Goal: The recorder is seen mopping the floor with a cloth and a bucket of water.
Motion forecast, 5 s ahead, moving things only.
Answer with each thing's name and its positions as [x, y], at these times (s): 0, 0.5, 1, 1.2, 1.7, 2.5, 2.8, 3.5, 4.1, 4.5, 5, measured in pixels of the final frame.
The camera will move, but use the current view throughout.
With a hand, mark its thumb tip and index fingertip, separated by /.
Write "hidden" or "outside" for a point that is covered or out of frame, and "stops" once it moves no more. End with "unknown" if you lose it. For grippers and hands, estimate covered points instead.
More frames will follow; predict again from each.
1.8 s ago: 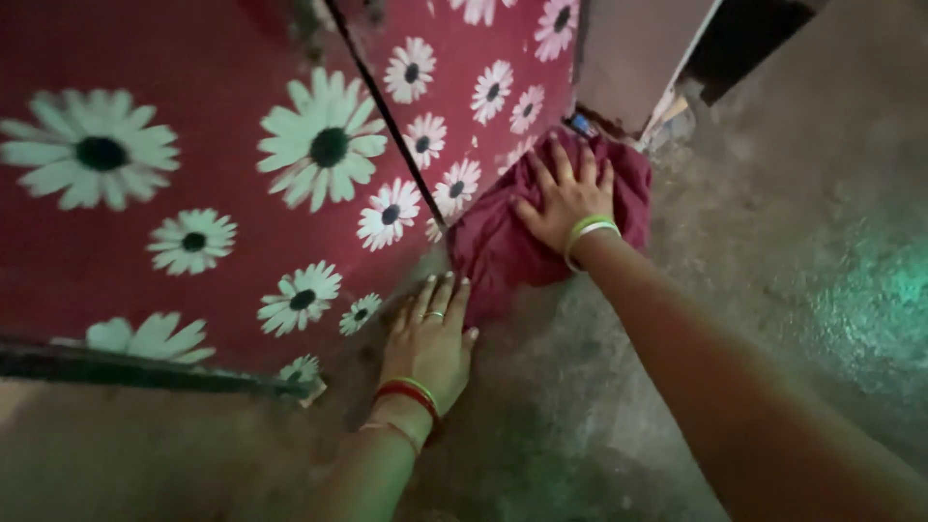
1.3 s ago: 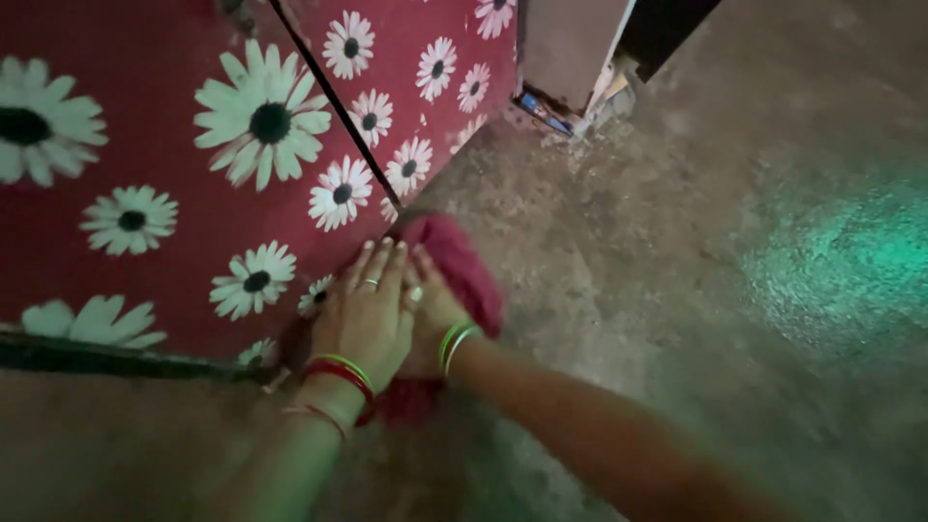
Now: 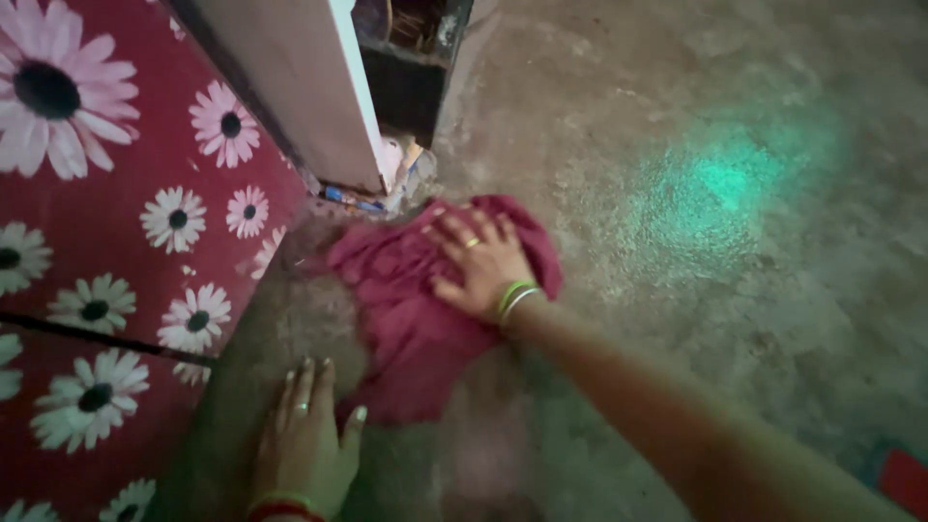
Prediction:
maroon cloth: [435, 297] [525, 204] [347, 348] [308, 490] [427, 449] [419, 519] [437, 508] [773, 455] outside outside outside
left hand: [359, 408]/[324, 353] [375, 398]/[335, 328] [267, 406]/[234, 357] [236, 477]/[204, 423] outside/[302, 486] outside outside/[349, 517] outside/[578, 500] outside/[564, 477] outside/[556, 479] outside
right hand: [433, 285]/[429, 225] [496, 185]/[542, 146] [273, 412]/[272, 338] outside [397, 481]/[383, 419] outside outside [776, 484]/[808, 432] outside outside outside

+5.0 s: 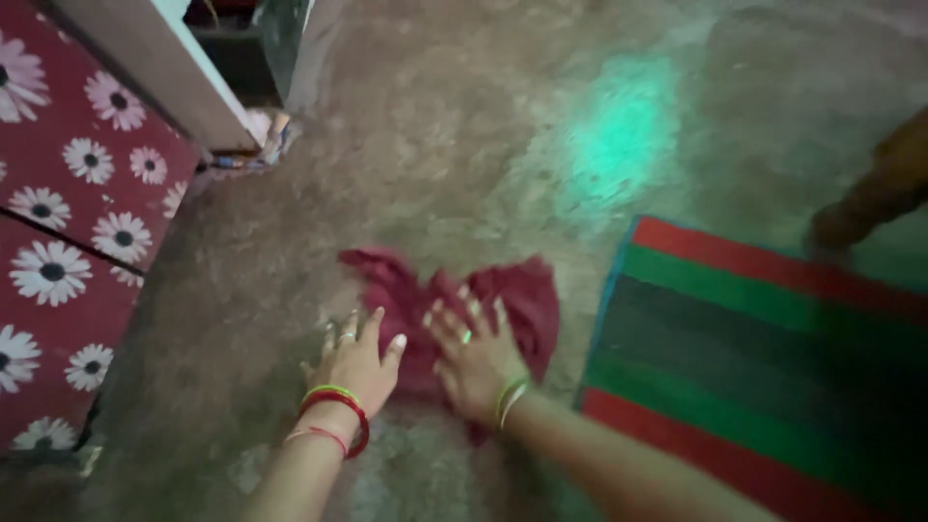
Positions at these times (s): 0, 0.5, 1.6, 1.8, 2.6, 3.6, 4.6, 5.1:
maroon cloth: [464, 331] [436, 417] [450, 448] [450, 448] [450, 448] [450, 448] [450, 346] [668, 404]
red, green and grey striped mat: [768, 374] [768, 374] [628, 352] [593, 362] [582, 359] [414, 124] [582, 132] [582, 132]
left hand: [403, 339]/[378, 304] [556, 358]/[527, 326] [458, 316]/[435, 292] [425, 326]/[402, 297] [438, 371]/[411, 304] [365, 251]/[313, 203] [388, 316]/[376, 286] [540, 363]/[537, 318]
right hand: [439, 370]/[430, 314] [542, 412]/[530, 365] [578, 369]/[592, 324] [654, 393]/[709, 327] [699, 362]/[731, 350] [499, 215]/[526, 178] [415, 325]/[410, 282] [664, 362]/[689, 325]

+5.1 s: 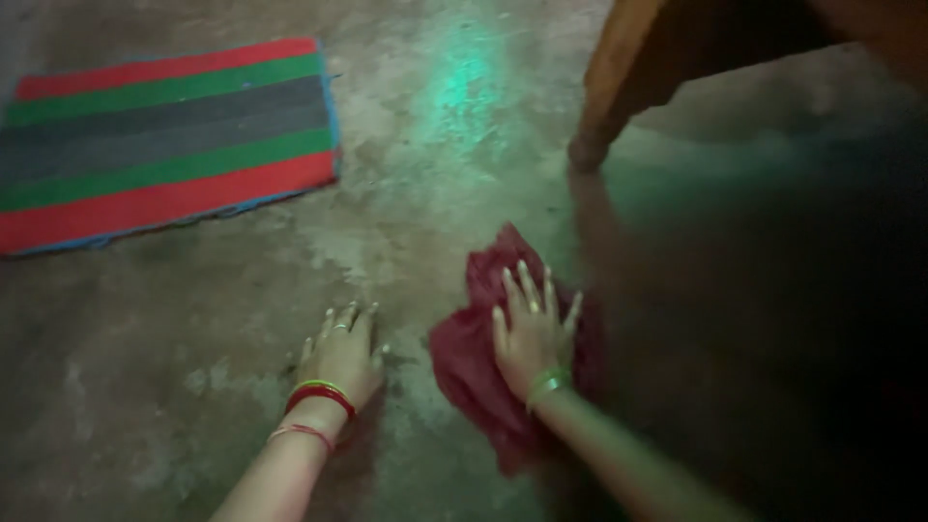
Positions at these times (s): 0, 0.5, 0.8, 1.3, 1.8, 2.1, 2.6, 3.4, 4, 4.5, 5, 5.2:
maroon cloth: [515, 348] [539, 313] [532, 237] [578, 291] [580, 321] [550, 219] [479, 218] [362, 387] [632, 366] [377, 488] [434, 447] [590, 460]
left hand: [383, 350]/[371, 304] [456, 292]/[451, 238] [467, 296]/[465, 218] [472, 308]/[472, 242] [462, 302]/[460, 240] [470, 306]/[454, 228] [422, 291]/[406, 217] [250, 425]/[237, 370] [286, 521]/[250, 401] [278, 501]/[253, 390] [334, 468]/[315, 408] [473, 483]/[454, 405]
right hand: [496, 313]/[510, 272] [511, 271]/[531, 228] [512, 194]/[526, 159] [570, 257]/[598, 222] [551, 277]/[595, 234] [520, 191]/[539, 147] [423, 207]/[442, 165] [334, 413]/[312, 371] [579, 325]/[630, 310] outside/[278, 512] [398, 502]/[383, 444] [567, 486]/[572, 409]

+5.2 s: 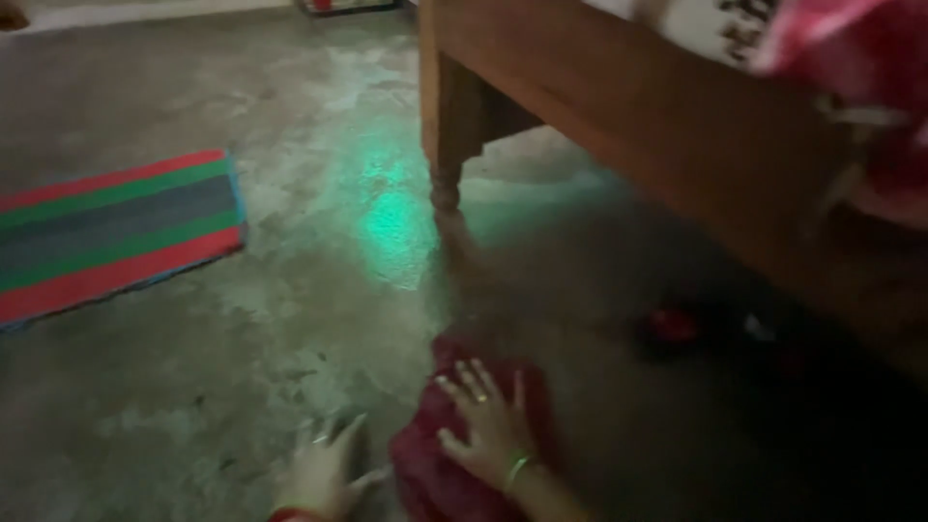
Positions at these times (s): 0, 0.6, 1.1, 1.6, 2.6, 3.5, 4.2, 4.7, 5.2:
maroon cloth: [471, 435] [580, 441] [541, 328] [509, 339] [568, 381] [571, 372] [483, 281] [527, 305] [617, 465]
left hand: [375, 481]/[356, 416] [486, 397]/[475, 337] [489, 379]/[478, 315] [465, 372]/[454, 299] [450, 356]/[463, 326] [468, 369]/[463, 312] [456, 371]/[448, 305] [450, 366]/[440, 296] [400, 397]/[416, 358]
right hand: [437, 444]/[439, 384] [538, 416]/[571, 359] [514, 303]/[540, 265] [474, 331]/[483, 287] [536, 363]/[543, 316] [536, 370]/[548, 322] [448, 284]/[447, 253] [508, 285]/[534, 258] [602, 421]/[633, 393]

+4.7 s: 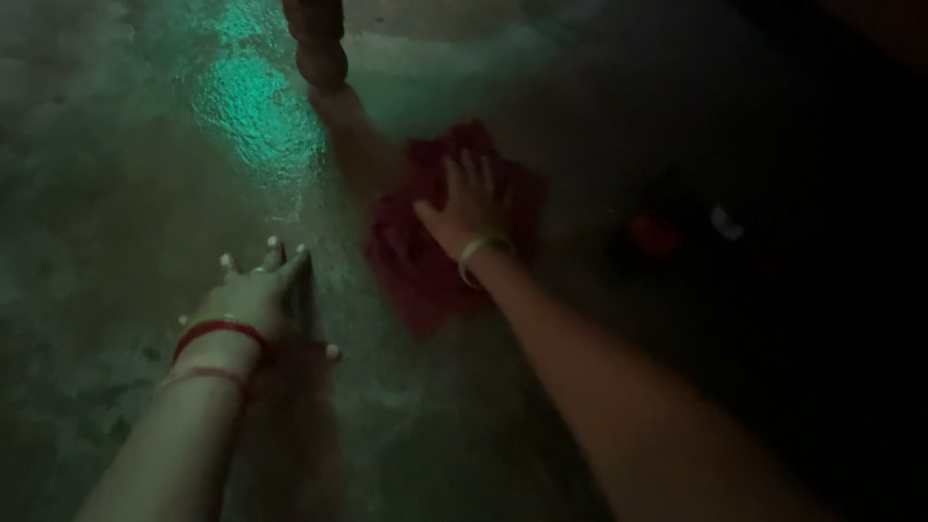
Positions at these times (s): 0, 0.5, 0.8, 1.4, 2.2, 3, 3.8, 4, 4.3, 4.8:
maroon cloth: [450, 229] [586, 424] [556, 519] outside hidden hidden hidden hidden hidden hidden
left hand: [335, 363]/[306, 247] [280, 403]/[296, 339] outside/[200, 519] outside unknown
right hand: [415, 208]/[450, 156] [567, 389]/[605, 341] [500, 484]/[576, 430] outside unknown

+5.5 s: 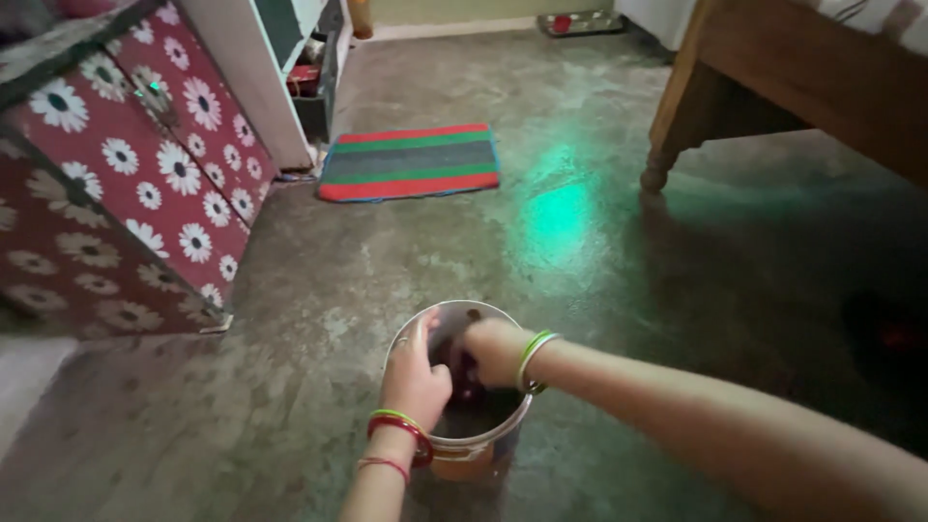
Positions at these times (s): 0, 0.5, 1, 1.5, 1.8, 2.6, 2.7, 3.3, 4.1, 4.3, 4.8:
maroon cloth: [461, 370] [463, 344] [477, 383] [429, 351] [460, 364] [454, 302] [455, 305] [445, 373] [461, 367] [468, 369] [465, 413]
left hand: [437, 367]/[433, 309] [475, 389]/[451, 326] [438, 372]/[425, 341] [395, 322]/[390, 277] [414, 374]/[420, 318] [470, 367]/[470, 355] [456, 356]/[461, 351] [460, 361]/[464, 346] [432, 360]/[429, 345] [434, 356]/[438, 330] [474, 410]/[478, 370]
right hand: [473, 369]/[466, 363] [458, 317]/[452, 302] [504, 293]/[501, 288] [446, 384]/[445, 346] [463, 325]/[466, 307] [473, 260]/[468, 224] [475, 266]/[475, 230] [483, 377]/[453, 323] [458, 373]/[451, 331] [461, 377]/[458, 336] [470, 378]/[419, 379]

